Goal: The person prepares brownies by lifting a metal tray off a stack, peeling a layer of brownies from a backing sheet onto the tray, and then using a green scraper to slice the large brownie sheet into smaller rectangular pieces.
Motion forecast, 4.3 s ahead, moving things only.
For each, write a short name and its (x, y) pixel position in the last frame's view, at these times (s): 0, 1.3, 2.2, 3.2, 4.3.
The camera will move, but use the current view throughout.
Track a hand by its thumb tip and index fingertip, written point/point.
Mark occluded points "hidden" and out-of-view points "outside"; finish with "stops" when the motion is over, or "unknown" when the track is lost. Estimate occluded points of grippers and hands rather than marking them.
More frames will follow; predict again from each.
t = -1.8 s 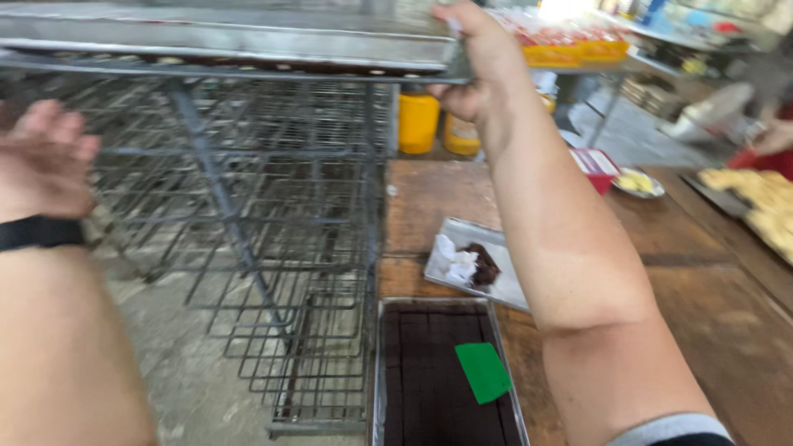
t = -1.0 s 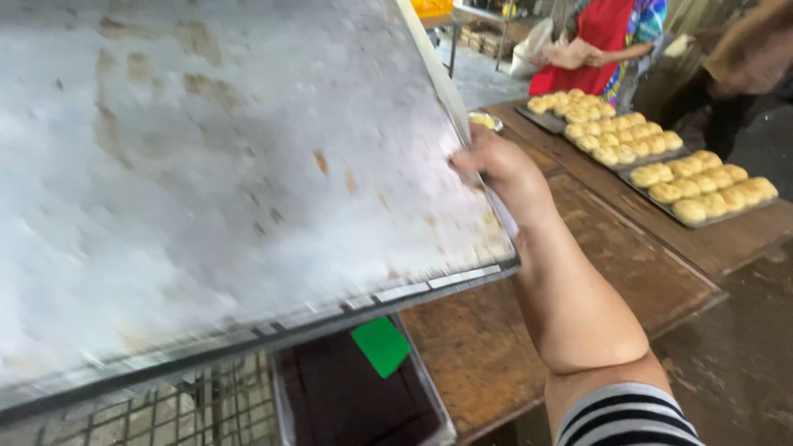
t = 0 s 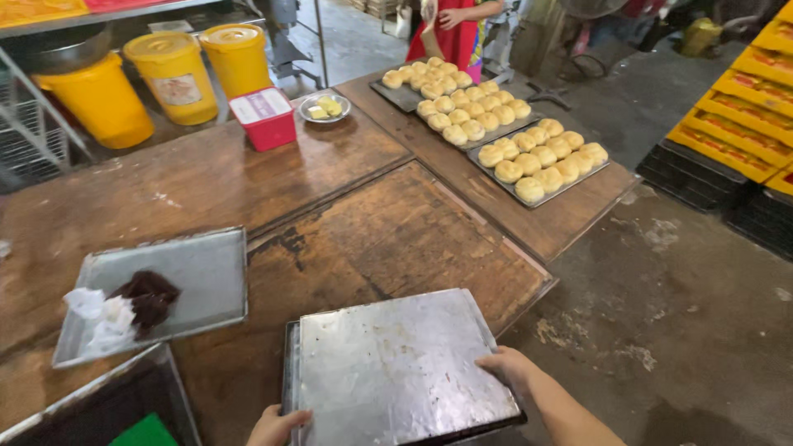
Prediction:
silver deep baking pan: (399, 369) hidden (392, 316) stops
flat dark-rimmed metal tray: (290, 365) (388, 311) (476, 181) (471, 205) (485, 244)
white parchment sheet: hidden hidden (384, 299) (427, 268) (349, 315)
left hand: (317, 408)/(311, 405) (284, 373)/(291, 343) (333, 318)/(290, 301) (447, 303)/(444, 304) (363, 330)/(336, 319)
right hand: (479, 362)/(472, 356) (458, 259)/(445, 252) (555, 197)/(572, 189) (548, 251)/(556, 246) (555, 279)/(549, 272)

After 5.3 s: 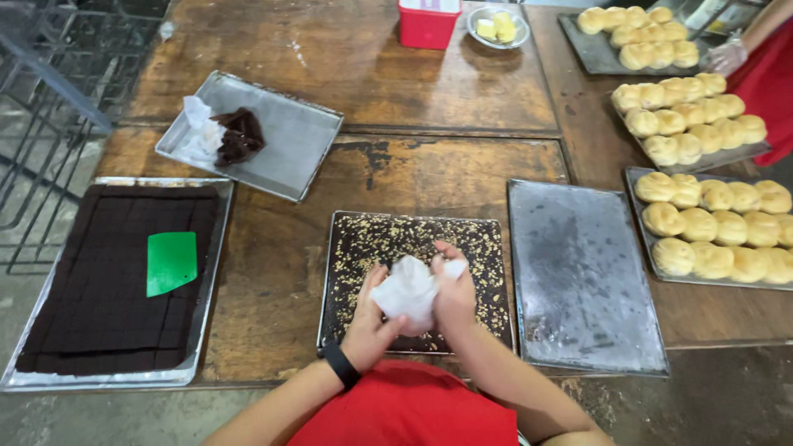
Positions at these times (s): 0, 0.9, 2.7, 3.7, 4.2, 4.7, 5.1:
flat dark-rimmed metal tray: (585, 275) (585, 275) (623, 274) (585, 272) (443, 293) (440, 304) (447, 282)
white parchment sheet: (411, 292) (332, 254) hidden (257, 166) stops
left hand: (408, 316)/(400, 277) (328, 256)/(331, 254) (330, 300)/(318, 269) (437, 297)/(414, 258) (362, 298)/(342, 292) (359, 302)/(346, 298) (364, 285)/(362, 276)
right hand: (435, 265)/(434, 253) (429, 296)/(418, 292) (644, 378)/(641, 367) (768, 343)/(764, 338) (526, 301)/(536, 296) (520, 302)/(522, 298) (537, 287)/(533, 276)

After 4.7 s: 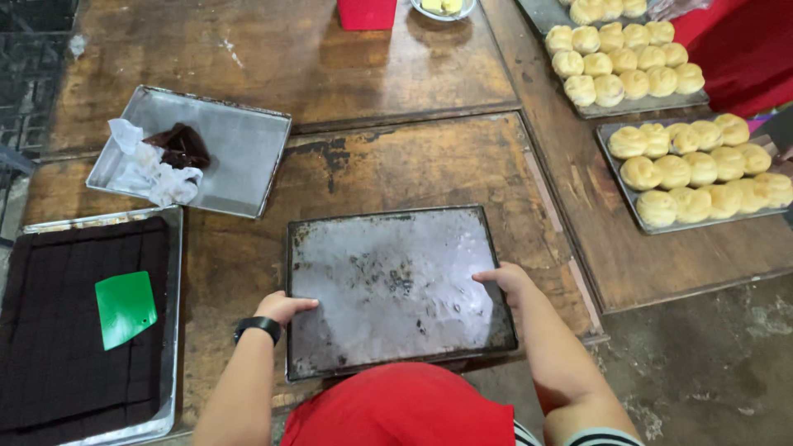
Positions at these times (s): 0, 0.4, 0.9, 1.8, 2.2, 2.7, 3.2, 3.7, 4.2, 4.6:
silver deep baking pan: hidden hidden (414, 247) (399, 266) (392, 268) (376, 261) (378, 257) (372, 259) (392, 265) (393, 262)
flat dark-rimmed metal tray: (396, 291) (399, 265) (422, 286) (305, 266) (310, 257) (303, 259) (304, 253) (298, 248) (304, 260) (303, 256)
left hand: (314, 302)/(302, 300) (314, 284)/(313, 275) (299, 247)/(309, 236) (340, 309)/(315, 305) (337, 310)/(316, 301) (345, 289)/(323, 289) (343, 292)/(326, 295) (335, 299)/(317, 300) (330, 301)/(312, 302) (330, 295)/(317, 296)
right hand: (473, 277)/(475, 272) (485, 260)/(483, 250) (513, 217)/(505, 207) (474, 268)/(496, 266) (477, 267)/(496, 265) (463, 268)/(489, 264) (465, 266)/(491, 263) (458, 252)/(492, 218) (443, 281)/(469, 238) (477, 265)/(492, 266)

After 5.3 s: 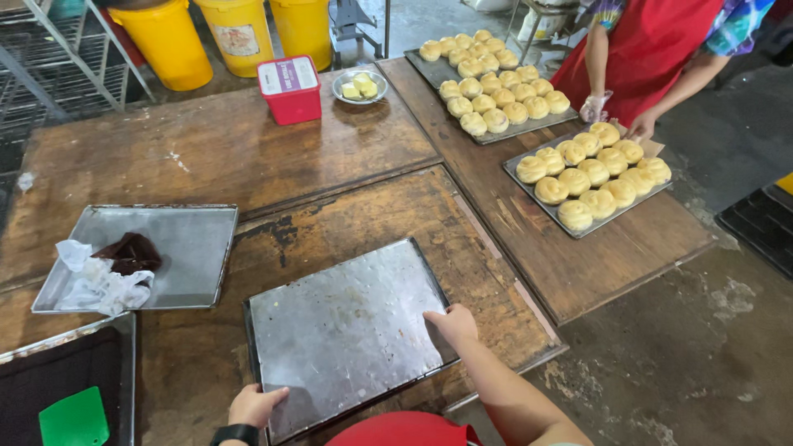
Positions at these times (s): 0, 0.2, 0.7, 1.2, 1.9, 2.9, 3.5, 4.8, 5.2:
flat dark-rimmed metal tray: (252, 347) (252, 348) (251, 347) (251, 348) (249, 344) (355, 378) stops
left hand: (289, 386)/(276, 391) (288, 386)/(273, 388) (286, 389)/(273, 392) (285, 388)/(271, 388) (283, 388)/(265, 387) (275, 388)/(258, 382) (271, 390)/(257, 385) stops
right hand: (427, 314)/(448, 314) (427, 315)/(447, 316) (427, 317)/(447, 316) (426, 317)/(445, 317) (425, 315)/(444, 316) (426, 319)/(443, 319) (426, 318)/(443, 314) (436, 343)/(452, 345) (434, 342)/(453, 339)

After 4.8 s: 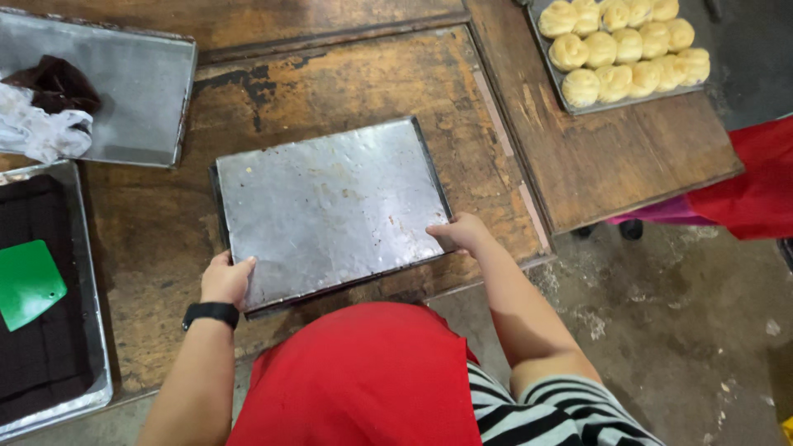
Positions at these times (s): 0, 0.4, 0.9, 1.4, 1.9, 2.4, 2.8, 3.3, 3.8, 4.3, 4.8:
silver deep baking pan: (331, 211) (327, 209) (323, 207) (327, 201) (227, 63) (372, 192) (369, 162) (318, 116) (112, 149) stops
metal pan with paper scraps: (87, 89) (87, 89) (87, 89) (87, 89) (87, 89) (87, 89) (31, 88) (24, 59) (59, 51) (109, 89) (109, 89)
left hand: (253, 260)/(242, 254) (251, 257)/(238, 253) (251, 258)/(240, 254) (249, 258)/(239, 251) (125, 176)/(80, 151) (176, 178)/(160, 144) (133, 156)/(127, 171) (67, 123)/(74, 118) (108, 114)/(97, 104) (188, 171)/(169, 143) (169, 386)/(172, 337)
right hand: (429, 229)/(444, 233) (427, 228)/(445, 226) (426, 229)/(449, 219) (427, 220)/(446, 211) (468, 123)/(439, 110) (493, 187)/(466, 171) (441, 203)/(455, 151) (361, 165)/(394, 97) (206, 99)/(228, 74) (341, 219)/(339, 217) (385, 233)/(381, 210)

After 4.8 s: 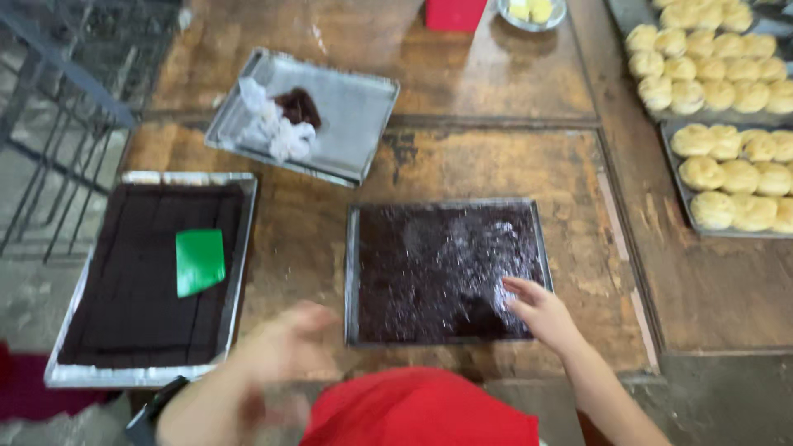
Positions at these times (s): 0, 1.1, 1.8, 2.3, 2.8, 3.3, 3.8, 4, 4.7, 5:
flat dark-rimmed metal tray: (446, 273) (446, 273) (446, 273) (454, 283) (461, 281) stops
nut-topped brownie slab: (446, 273) (446, 273) (446, 273) (455, 283) stops
left hand: (316, 391)/(328, 347) outside (373, 406)/(380, 348) (365, 345)/(362, 333) (388, 363)/(379, 343) (405, 360)/(403, 359) (434, 363)/(433, 360) (436, 362)/(435, 360) (421, 339)/(418, 339) (368, 309)/(367, 310)
right hand: (508, 303)/(507, 279) (531, 353)/(522, 335) (568, 320)/(568, 313) (558, 327)/(558, 316) (559, 351)/(563, 325) (569, 352)/(570, 342) (488, 361)/(493, 359) (485, 362)/(488, 360) (466, 366)/(469, 358) (461, 362)/(465, 358)

